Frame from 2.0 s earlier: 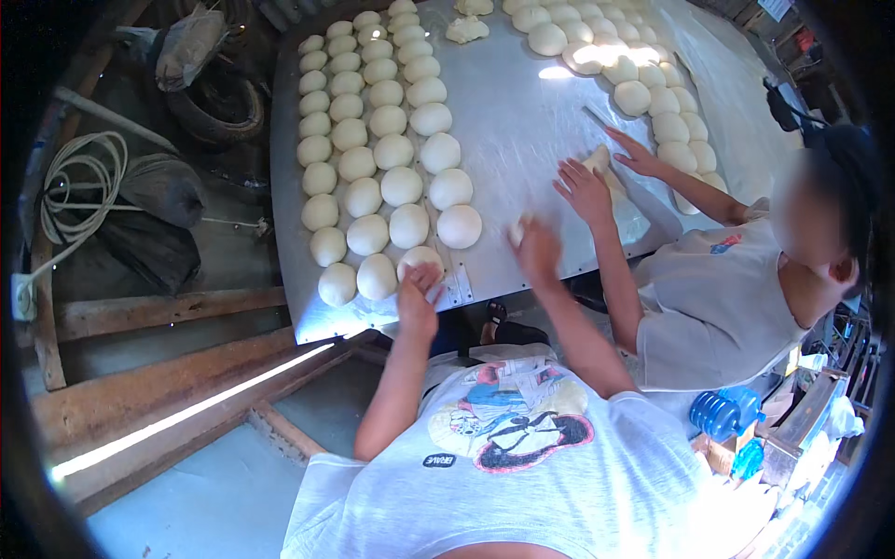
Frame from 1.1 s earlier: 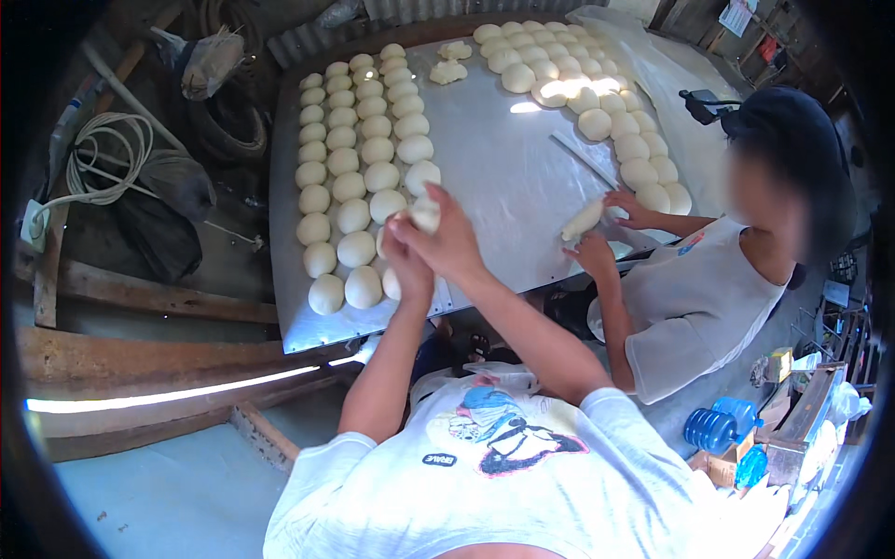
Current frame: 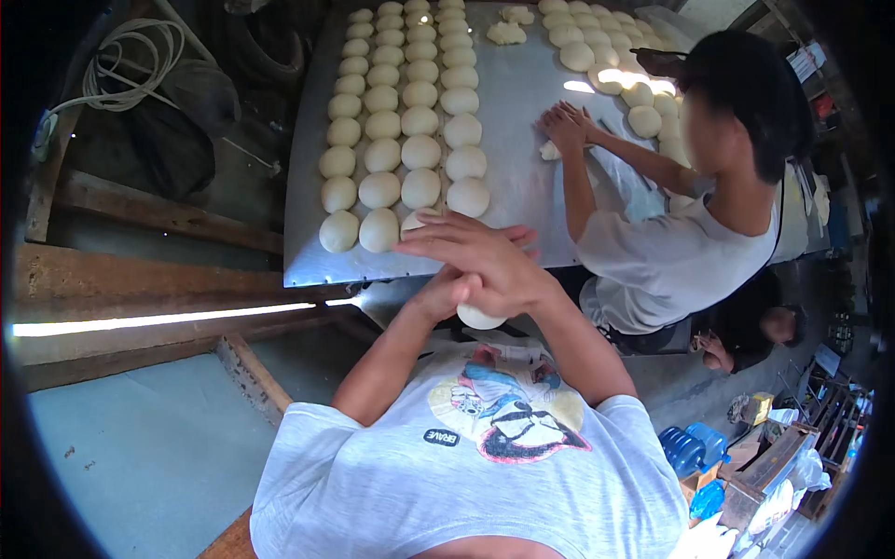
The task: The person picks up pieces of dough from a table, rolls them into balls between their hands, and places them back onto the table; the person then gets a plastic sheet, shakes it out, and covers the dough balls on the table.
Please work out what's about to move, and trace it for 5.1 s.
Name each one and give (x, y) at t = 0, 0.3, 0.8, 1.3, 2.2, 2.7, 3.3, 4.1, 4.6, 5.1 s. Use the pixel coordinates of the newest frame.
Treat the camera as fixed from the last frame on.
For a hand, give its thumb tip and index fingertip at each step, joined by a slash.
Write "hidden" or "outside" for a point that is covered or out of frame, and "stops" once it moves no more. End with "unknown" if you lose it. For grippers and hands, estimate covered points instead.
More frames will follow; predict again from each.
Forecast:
dough piece: (481, 310) (447, 255) (388, 266) (359, 192) (372, 147) (423, 154) (472, 169) outside (486, 3) (483, 2)
left hand: (474, 267)/(521, 230) (433, 229)/(455, 216) (365, 251)/(382, 234) (342, 185)/(351, 186) (358, 150)/(365, 148) (425, 143)/(419, 130) (468, 164)/(479, 135) (318, 298)/(304, 315) (322, 297)/(305, 313) (312, 303)/(301, 313)
right hand: (450, 287)/(420, 248) (504, 237)/(481, 237) (458, 177)/(472, 156) (456, 88)/(469, 81) (446, 89)/(446, 93) (446, 154)/(422, 159) (493, 169)/(470, 165) outside (478, 9)/outside (514, 51)/(523, 41)

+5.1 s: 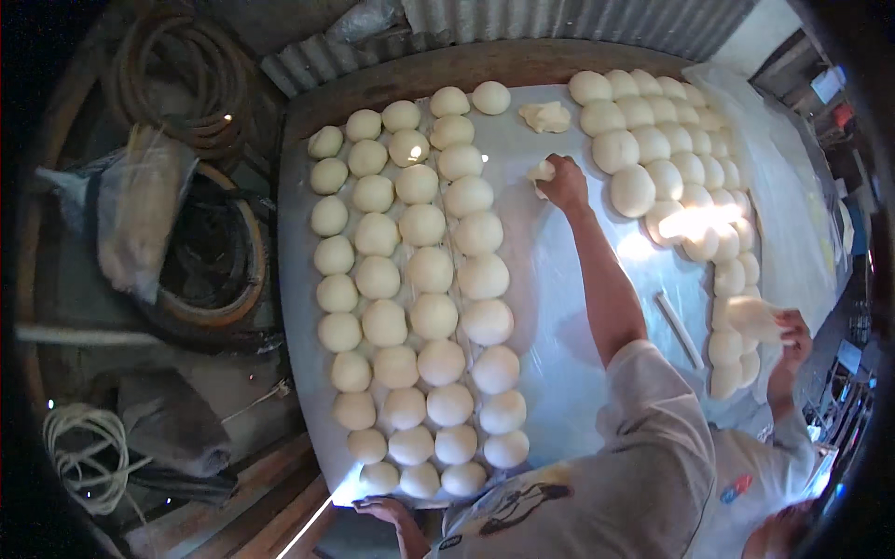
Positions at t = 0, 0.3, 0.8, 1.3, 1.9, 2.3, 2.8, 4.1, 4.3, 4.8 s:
dough piece: (543, 176) (529, 352) (496, 540) (511, 526) (509, 532) (485, 502) (518, 501) (539, 303) (510, 83) (487, 127)
left hand: (362, 503)/(352, 504) (397, 464)/(378, 442) (468, 509)/(475, 490) (478, 502)/(477, 472) (492, 513)/(493, 486) (465, 481)/(474, 473) (463, 518)/(472, 491) (328, 486)/(322, 476) (360, 514)/(354, 511) (365, 493)/(357, 490)
right hand: (537, 186)/(547, 164) (533, 341)/(532, 307) (479, 523)/(501, 495) (502, 510)/(508, 496) (491, 522)/(515, 501) (493, 481)/(490, 480) (518, 477)/(514, 473) (549, 324)/(570, 208) (492, 101)/(521, 54) (499, 105)/(508, 79)

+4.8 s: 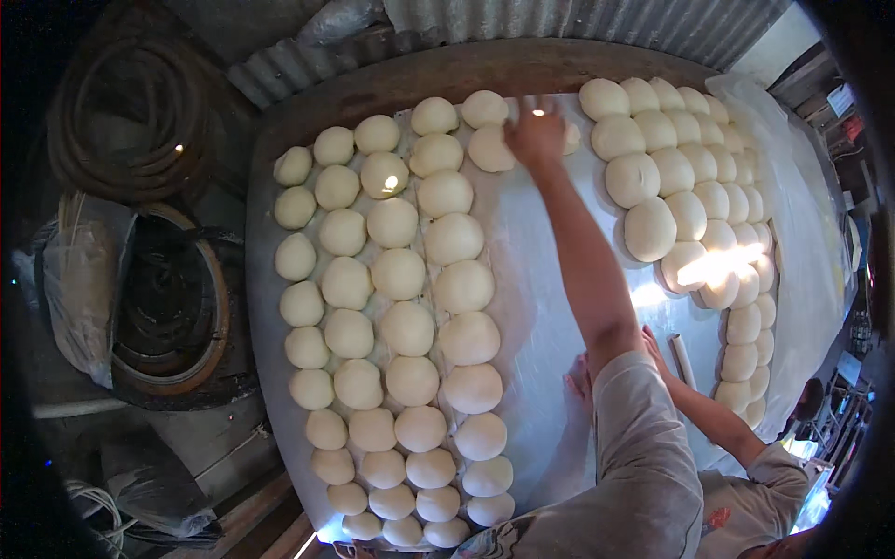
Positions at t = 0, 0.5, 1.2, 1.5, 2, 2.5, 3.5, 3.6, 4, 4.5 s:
dough piece: (562, 137) (539, 286) (558, 538) (469, 543) (488, 527) (529, 511) outside outside outside outside
left hand: (349, 527)/(342, 523) (344, 515)/(322, 499) (438, 544)/(462, 519) (441, 533)/(447, 519) (456, 518)/(465, 511) (454, 524)/(465, 514) outside outside outside outside/(328, 547)
right hand: (510, 123)/(522, 92) (587, 285)/(554, 261) (533, 545)/(555, 539) (476, 545)/(475, 532) (481, 529)/(486, 522) (519, 511)/(536, 505) outside outside outside outside/(687, 530)

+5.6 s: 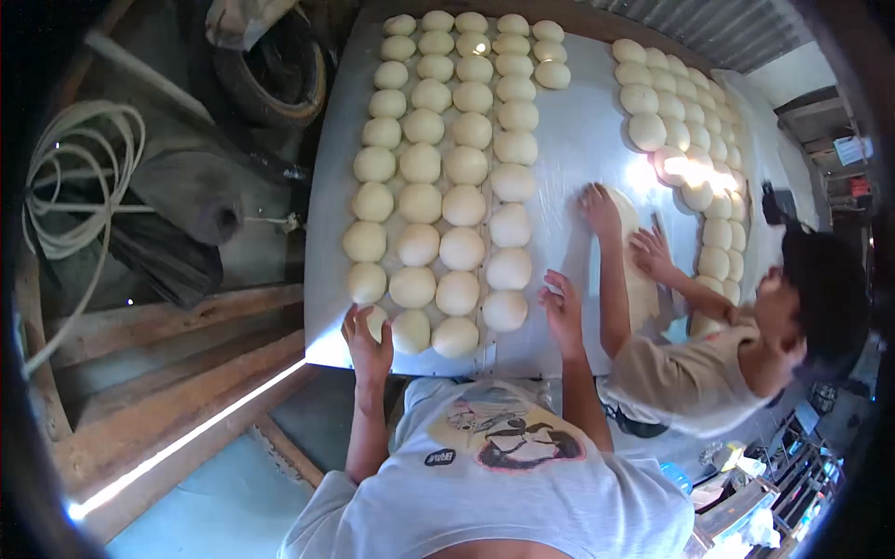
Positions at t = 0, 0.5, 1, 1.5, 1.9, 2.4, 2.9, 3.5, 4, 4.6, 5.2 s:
round dough ball: (512, 45) (512, 45) (512, 45) (512, 45) (512, 45) (512, 45) (510, 42) (546, 296) (547, 321) (550, 321) (545, 339)
left hand: (388, 326)/(372, 310) (378, 330)/(361, 311) (432, 339)/(428, 326) (451, 349)/(449, 343) (459, 346)/(458, 342) (523, 92)/(515, 86) (519, 49)/(499, 30) (531, 335)/(522, 286) (457, 324)/(474, 307) (458, 325)/(466, 296) (470, 329)/(479, 299)
right hand: (547, 286)/(551, 267) (519, 362)/(521, 350) (522, 348)/(536, 331) (495, 328)/(510, 295) (487, 333)/(506, 301) (533, 339)/(552, 319) (524, 345)/(546, 328) (553, 284)/(551, 289) (540, 325)/(552, 317) (544, 330)/(557, 319) (537, 341)/(554, 335)

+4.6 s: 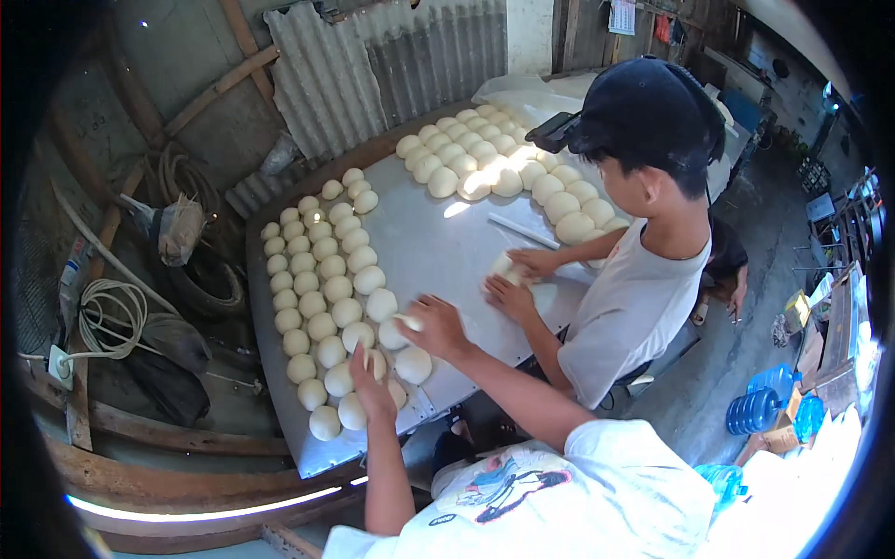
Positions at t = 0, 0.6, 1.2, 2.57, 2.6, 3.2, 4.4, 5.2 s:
round dough ball: (407, 323) (402, 331) (400, 331) (307, 142) (310, 144) (337, 199) stops
left hand: (356, 366)/(361, 352) (357, 359)/(364, 345) (394, 340)/(398, 328) (286, 299)/(277, 299) (290, 305)/(283, 305) (307, 334)/(305, 333) (377, 415)/(353, 399) (442, 401)/(424, 378)
right hand: (405, 330)/(416, 321) (397, 336)/(413, 328) (410, 318)/(402, 307) (303, 154)/(307, 130) (306, 157)/(307, 135) (340, 204)/(342, 195) (518, 393)/(512, 391) (559, 440)/(543, 421)

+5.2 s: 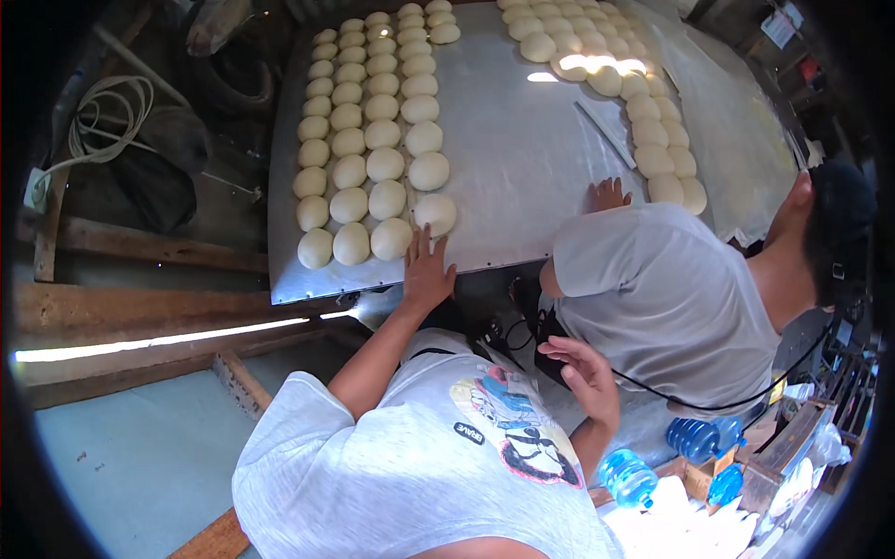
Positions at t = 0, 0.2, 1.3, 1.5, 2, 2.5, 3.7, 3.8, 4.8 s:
left hand: (449, 266)/(439, 235) (420, 287)/(414, 257) (498, 309)/(487, 302) (486, 304)/(474, 302) (509, 339)/(499, 338) (583, 347)/(572, 341) (689, 387)/(689, 387) (697, 389)/(696, 389) (761, 354)/(761, 355)
right hand: (562, 372)/(554, 342) (614, 531)/(600, 527) outside outside outside outside (736, 483)/(734, 484) (714, 473)/(715, 475) (745, 428)/(742, 426)

